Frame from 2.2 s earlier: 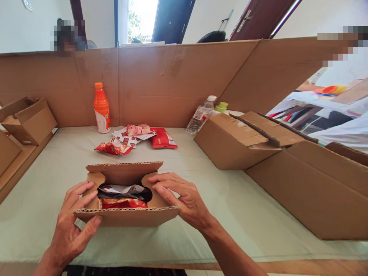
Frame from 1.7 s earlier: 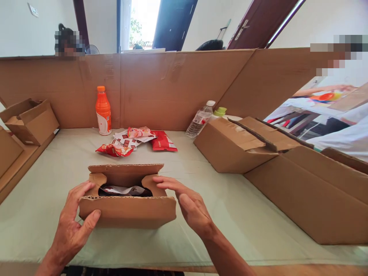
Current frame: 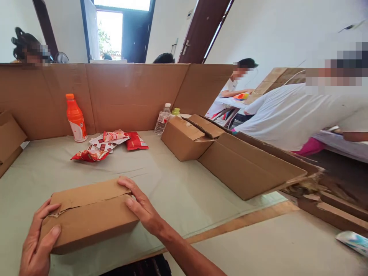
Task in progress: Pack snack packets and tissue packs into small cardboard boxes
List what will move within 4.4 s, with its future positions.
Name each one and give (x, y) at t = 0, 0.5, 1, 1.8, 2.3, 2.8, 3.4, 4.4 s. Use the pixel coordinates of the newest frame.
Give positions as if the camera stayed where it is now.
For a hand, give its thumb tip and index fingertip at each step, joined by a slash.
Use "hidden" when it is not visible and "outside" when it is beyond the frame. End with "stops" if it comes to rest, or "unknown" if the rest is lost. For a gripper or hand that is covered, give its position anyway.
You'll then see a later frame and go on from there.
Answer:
small cardboard box filled with packets: (91, 215) (97, 221) (123, 211) (150, 198) (161, 192) (161, 191) (157, 190) (167, 181)
right hand: (125, 199)/(117, 183) (138, 205)/(124, 189) (165, 197)/(146, 184) (194, 241)/(172, 185) (195, 214)/(185, 183) (195, 215)/(186, 183) (196, 215)/(185, 182) (197, 198)/(195, 176)

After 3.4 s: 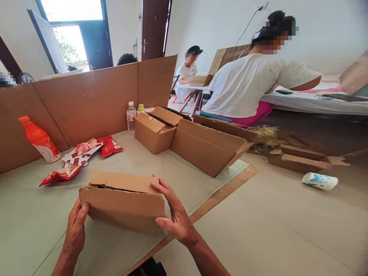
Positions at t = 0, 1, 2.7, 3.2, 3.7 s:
small cardboard box filled with packets: (124, 202) (133, 188) hidden hidden hidden
small open cardboard box with taped flap: outside outside outside outside (4, 249)
left hand: (86, 201)/(91, 191) (101, 178)/(106, 175) (50, 230)/(52, 226) outside outside
right hand: (156, 221)/(149, 185) (159, 199)/(158, 175) unknown

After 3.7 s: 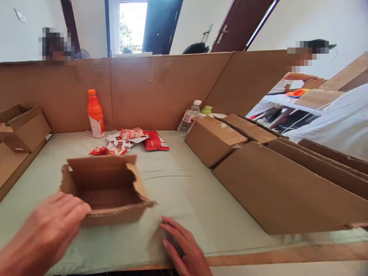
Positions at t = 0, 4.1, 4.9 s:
small open cardboard box with taped flap: (106, 192) hidden (137, 196)
red snack packet with printed front: (107, 151) (175, 183) (168, 187)
right hand: (167, 239)/(159, 225) (162, 177)/(162, 180) (154, 178)/(151, 164)

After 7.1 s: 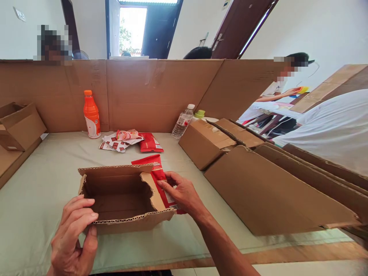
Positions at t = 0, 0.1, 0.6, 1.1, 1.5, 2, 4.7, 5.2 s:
small open cardboard box with taped flap: (124, 199) (124, 200) (122, 201) (121, 198) (119, 199) (116, 199) hidden hidden
red snack packet with printed front: (161, 182) (163, 184) (164, 187) (193, 134) (113, 194) (111, 211) (118, 201) (118, 201)
white Super Meal pouch with maroon squares: (121, 140) (121, 140) (121, 140) (121, 140) (121, 140) (121, 140) (120, 140) (132, 140)
right hand: (158, 181)/(156, 179) (158, 182)/(156, 181) (163, 184)/(161, 183) (177, 162)/(182, 154) (125, 193)/(124, 198) (117, 208)/(114, 212) (134, 145)/(128, 141) (142, 134)/(141, 136)

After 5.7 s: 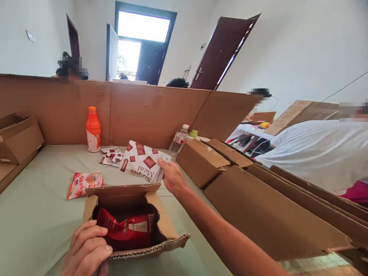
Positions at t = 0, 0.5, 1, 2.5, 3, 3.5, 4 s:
small open cardboard box with taped flap: hidden (131, 228) (133, 247) (133, 255) (140, 246) (138, 243) (136, 251)
white Super Meal pouch with maroon squares: (144, 162) (148, 160) (115, 189) (104, 210) (127, 189) (117, 206) (118, 212)
right hand: (156, 157)/(156, 155) (171, 155)/(166, 151) (142, 178)/(132, 174) (119, 229)/(112, 214) (136, 209)/(131, 200) (130, 218)/(122, 216) (134, 223)/(129, 226)

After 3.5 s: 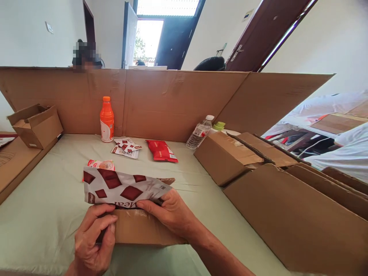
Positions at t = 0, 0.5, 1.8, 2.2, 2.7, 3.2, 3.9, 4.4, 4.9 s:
small open cardboard box with taped flap: (144, 222) (142, 228) (144, 218) (144, 218) (143, 214) (143, 215) hidden hidden (144, 208)
white Super Meal pouch with maroon squares: (125, 189) (126, 194) (144, 190) (148, 182) (148, 196) (143, 190) hidden hidden hidden
left hand: (108, 222)/(117, 220) (106, 231)/(117, 229) (109, 222)/(119, 219) (110, 221)/(119, 218) (110, 222)/(119, 220) (109, 229)/(120, 225) unknown
right hand: (138, 200)/(130, 198) (141, 205)/(136, 207) (160, 200)/(169, 215) (162, 192)/(167, 204) (172, 197)/(165, 205) (164, 192)/(169, 208) unknown

